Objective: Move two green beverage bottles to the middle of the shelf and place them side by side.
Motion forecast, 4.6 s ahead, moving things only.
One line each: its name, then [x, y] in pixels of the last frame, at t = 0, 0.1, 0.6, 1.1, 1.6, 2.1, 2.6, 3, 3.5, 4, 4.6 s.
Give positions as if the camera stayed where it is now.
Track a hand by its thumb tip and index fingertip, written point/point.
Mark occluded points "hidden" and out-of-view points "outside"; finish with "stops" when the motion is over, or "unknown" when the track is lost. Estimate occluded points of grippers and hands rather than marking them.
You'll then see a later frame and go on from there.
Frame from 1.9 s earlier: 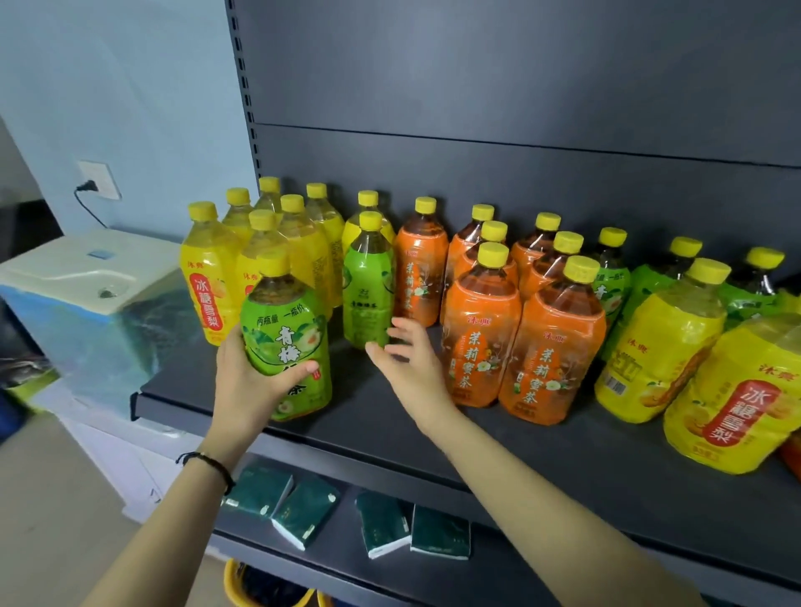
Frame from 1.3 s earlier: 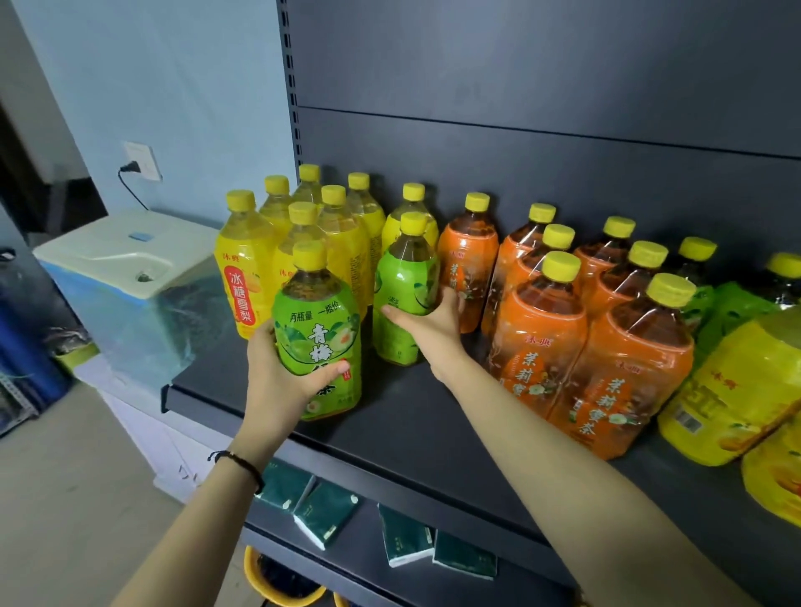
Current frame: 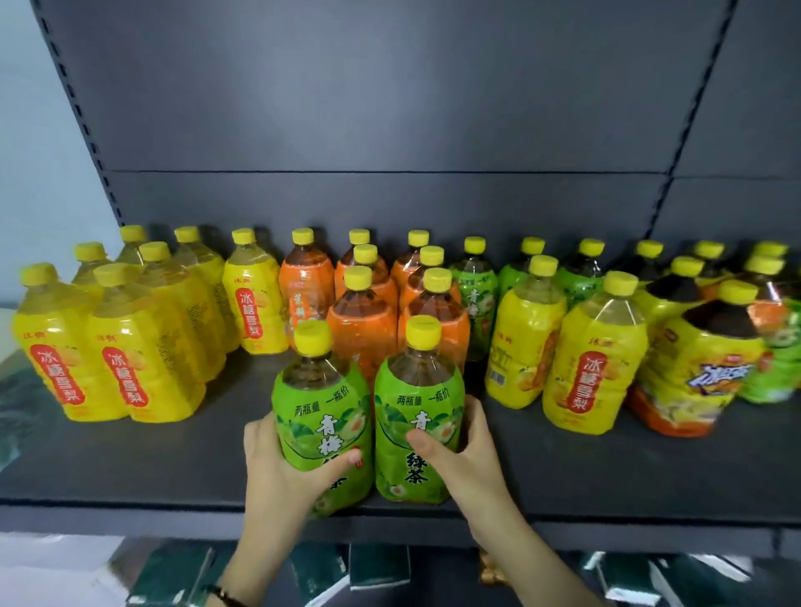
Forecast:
green plum tea bottle: [324, 426] [363, 425] [570, 422] [740, 407] [746, 411] [743, 411] [743, 411] [743, 411] [743, 411] [736, 408] [589, 357]
green plum tea bottle: [419, 417] [459, 419] [668, 434] outside outside stops
yellow pear drink bottle: [526, 335] [526, 335] [526, 335] [526, 335] [526, 335] [523, 333] [521, 343] [472, 397] [407, 405] [420, 406] [411, 405]
yellow pear drink bottle: [596, 359] [596, 359] [596, 359] [596, 359] [596, 359] [589, 357] [590, 365] [549, 394] [493, 399] stops
left hand: [363, 468]/[313, 413] [408, 475]/[346, 415] [630, 468]/[549, 400] outside/[706, 383] [752, 447]/[700, 401] [545, 348]/[474, 316] [558, 372]/[503, 333] [520, 444]/[447, 391] [457, 447]/[376, 404] [470, 435]/[421, 399] [457, 439]/[420, 404]
right hand: [400, 443]/[434, 387] [440, 447]/[472, 392] [650, 448]/[681, 409] outside outside [592, 411]/[645, 353] [597, 386]/[632, 343] [566, 431]/[580, 372] [535, 428]/[553, 390] [705, 451]/[781, 421] [591, 397]/[620, 356]

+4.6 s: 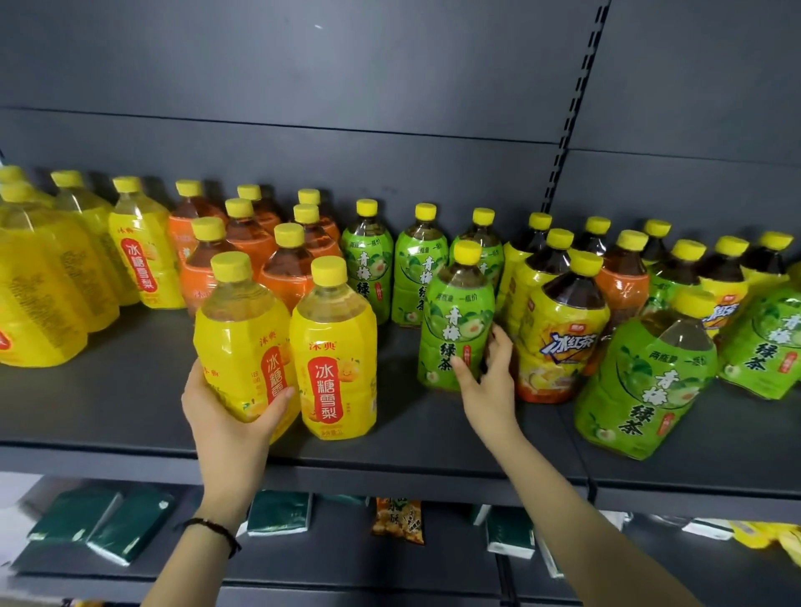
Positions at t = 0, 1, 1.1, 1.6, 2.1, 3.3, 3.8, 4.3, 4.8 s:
green plum tea bottle: [457, 322] [423, 295] stops
green plum tea bottle: [648, 379] [648, 379] [649, 374] [580, 391] [473, 324] [486, 300] stops
yellow pear drink bottle: [245, 354] [247, 349] [247, 350] [249, 348] [249, 347] [247, 347] [242, 348] [187, 359] [44, 339]
yellow pear drink bottle: [334, 354] [334, 354] [334, 354] [334, 354] [334, 354] [334, 354] [340, 353] [297, 364] [168, 362]
left hand: [295, 390]/[240, 352] [292, 389]/[219, 347] [291, 387]/[219, 346] [291, 387]/[220, 347] [292, 390]/[220, 344] [291, 392]/[219, 347] [273, 401]/[228, 343] [211, 417]/[185, 354] [70, 387]/[36, 340]
right hand: [451, 360]/[486, 322] [642, 410]/[680, 405] [630, 405]/[681, 391] [561, 439]/[593, 407] [467, 363]/[509, 338] [442, 340]/[462, 313] [330, 395]/[362, 342] [271, 417]/[316, 355] [121, 415]/[195, 348]

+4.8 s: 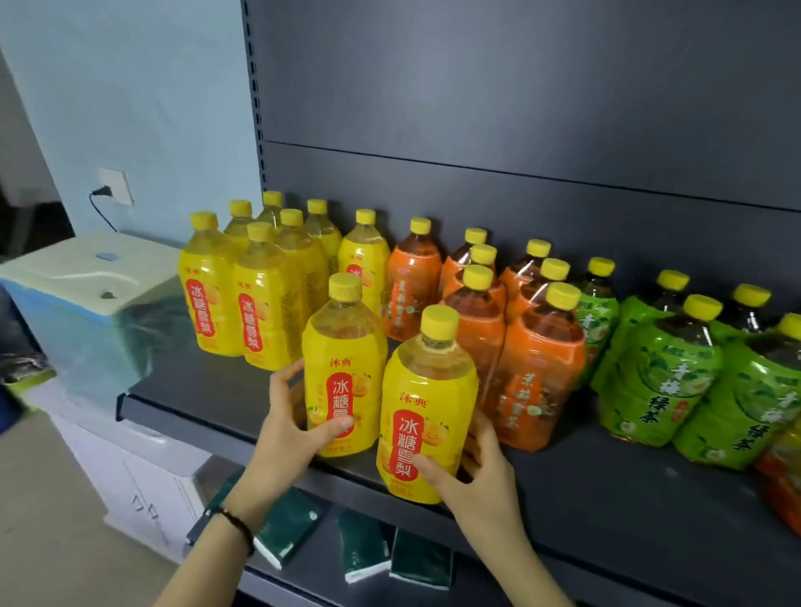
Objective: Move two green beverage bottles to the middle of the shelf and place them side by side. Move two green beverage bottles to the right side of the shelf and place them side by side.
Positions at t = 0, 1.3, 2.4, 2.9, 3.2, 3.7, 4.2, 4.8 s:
yellow pear drink bottle: [344, 370] [325, 264] [325, 264] hidden hidden hidden hidden hidden
yellow pear drink bottle: [427, 409] [334, 325] stops
left hand: [353, 420]/[311, 361] [258, 337]/[184, 282] [270, 374]/[270, 370] [617, 561]/[595, 503] outside/[733, 533] outside outside outside
right hand: [410, 464]/[451, 399] [315, 353]/[354, 319] [373, 389]/[384, 368] outside outside outside outside outside

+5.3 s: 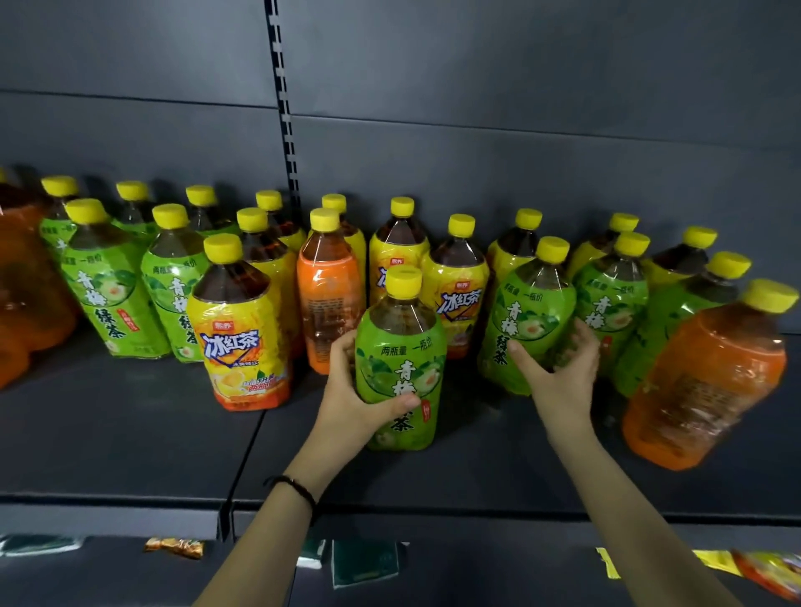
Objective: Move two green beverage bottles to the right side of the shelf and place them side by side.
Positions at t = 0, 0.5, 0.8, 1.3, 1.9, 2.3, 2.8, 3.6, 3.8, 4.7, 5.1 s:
green plum tea bottle: [400, 365] [367, 392] [282, 417] outside [10, 338] [33, 307] [40, 256] stops
green plum tea bottle: [528, 320] [481, 361] [394, 389] [96, 401] [58, 378] [38, 368] outside outside [13, 323] stops
left hand: [420, 405]/[376, 332] [399, 439]/[337, 350] [306, 463]/[246, 377] outside outside outside outside outside outside [20, 433]/[18, 416] [292, 440]/[287, 402]
right hand: [507, 346]/[570, 319] [462, 390]/[513, 341] [369, 438]/[429, 345] [23, 456]/[132, 351] outside/[91, 337] outside/[66, 332] outside outside/[11, 297] outside/[28, 301] [154, 407]/[179, 378] [434, 447]/[448, 416]

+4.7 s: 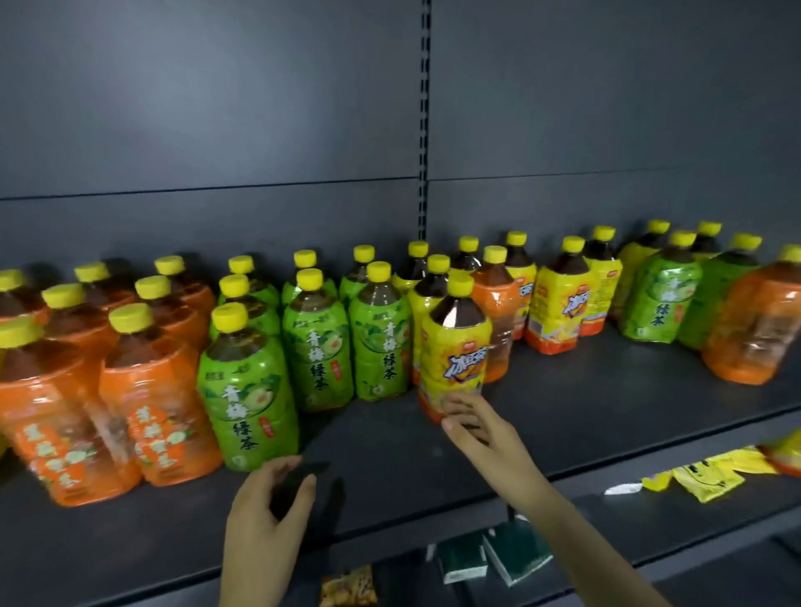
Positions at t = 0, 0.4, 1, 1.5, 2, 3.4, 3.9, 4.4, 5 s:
yellow-label iced tea bottle: [559, 299] [559, 299] [555, 299] [554, 304] [564, 341] [523, 384] [510, 398] [484, 395] [529, 352]
yellow-label iced tea bottle: [597, 283] [597, 283] [597, 277] [590, 280] [593, 312] [544, 302] stops
orange jasmine tea bottle: [496, 313] [496, 313] [496, 313] [496, 313] [496, 313] [494, 297] [491, 306] [499, 319] [626, 335]
left hand: [314, 481]/[307, 466] [551, 418]/[533, 391] [585, 309]/[533, 284] [578, 309]/[534, 291] [602, 352]/[553, 335] [566, 405]/[499, 378] [547, 432]/[484, 390] [520, 420]/[458, 392] [557, 372]/[503, 356]
right hand: [443, 419]/[440, 395] [628, 402]/[623, 380] [597, 310]/[611, 282] [577, 294]/[602, 272] [592, 334]/[607, 299] [484, 340]/[513, 298] [473, 335]/[512, 297] [486, 341]/[520, 301] [626, 373]/[650, 309]

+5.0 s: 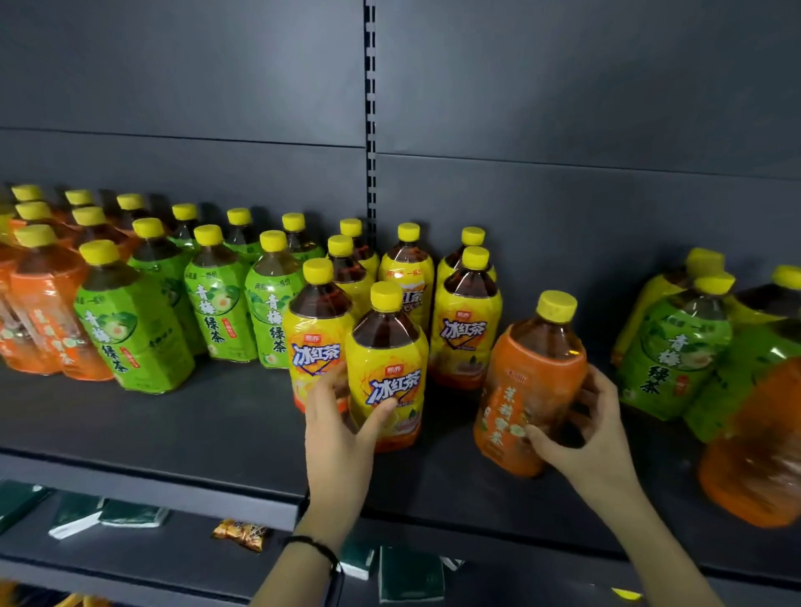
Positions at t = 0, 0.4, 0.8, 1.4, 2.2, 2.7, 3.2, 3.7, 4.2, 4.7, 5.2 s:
yellow-label iced tea bottle: [387, 369] [411, 340] [402, 318] [401, 315] [401, 315] [401, 315] [401, 315] [401, 315] [401, 315] hidden hidden
orange jasmine tea bottle: [529, 388] [545, 389] [547, 387] [545, 378] [570, 392] [572, 394] [556, 407] [343, 476] outside outside outside
orange jasmine tea bottle: [757, 444] [757, 444] [757, 444] [757, 444] outside [746, 438] [674, 434] [449, 456] [90, 474] outside outside
left hand: [394, 401]/[351, 364] [421, 382]/[404, 340] [386, 370]/[400, 310] [534, 403]/[506, 350] [597, 435]/[528, 376] [589, 439]/[521, 370] [580, 457]/[499, 379] [376, 529]/[318, 431] [23, 549]/outside outside outside
right hand: [514, 435]/[571, 364] [528, 434]/[588, 366] [527, 433]/[585, 363] [541, 431]/[572, 369] [751, 454]/outside [709, 487]/[767, 412] [633, 481]/[682, 397] [415, 514]/[484, 408] [85, 532]/[175, 410] outside/[47, 334] outside

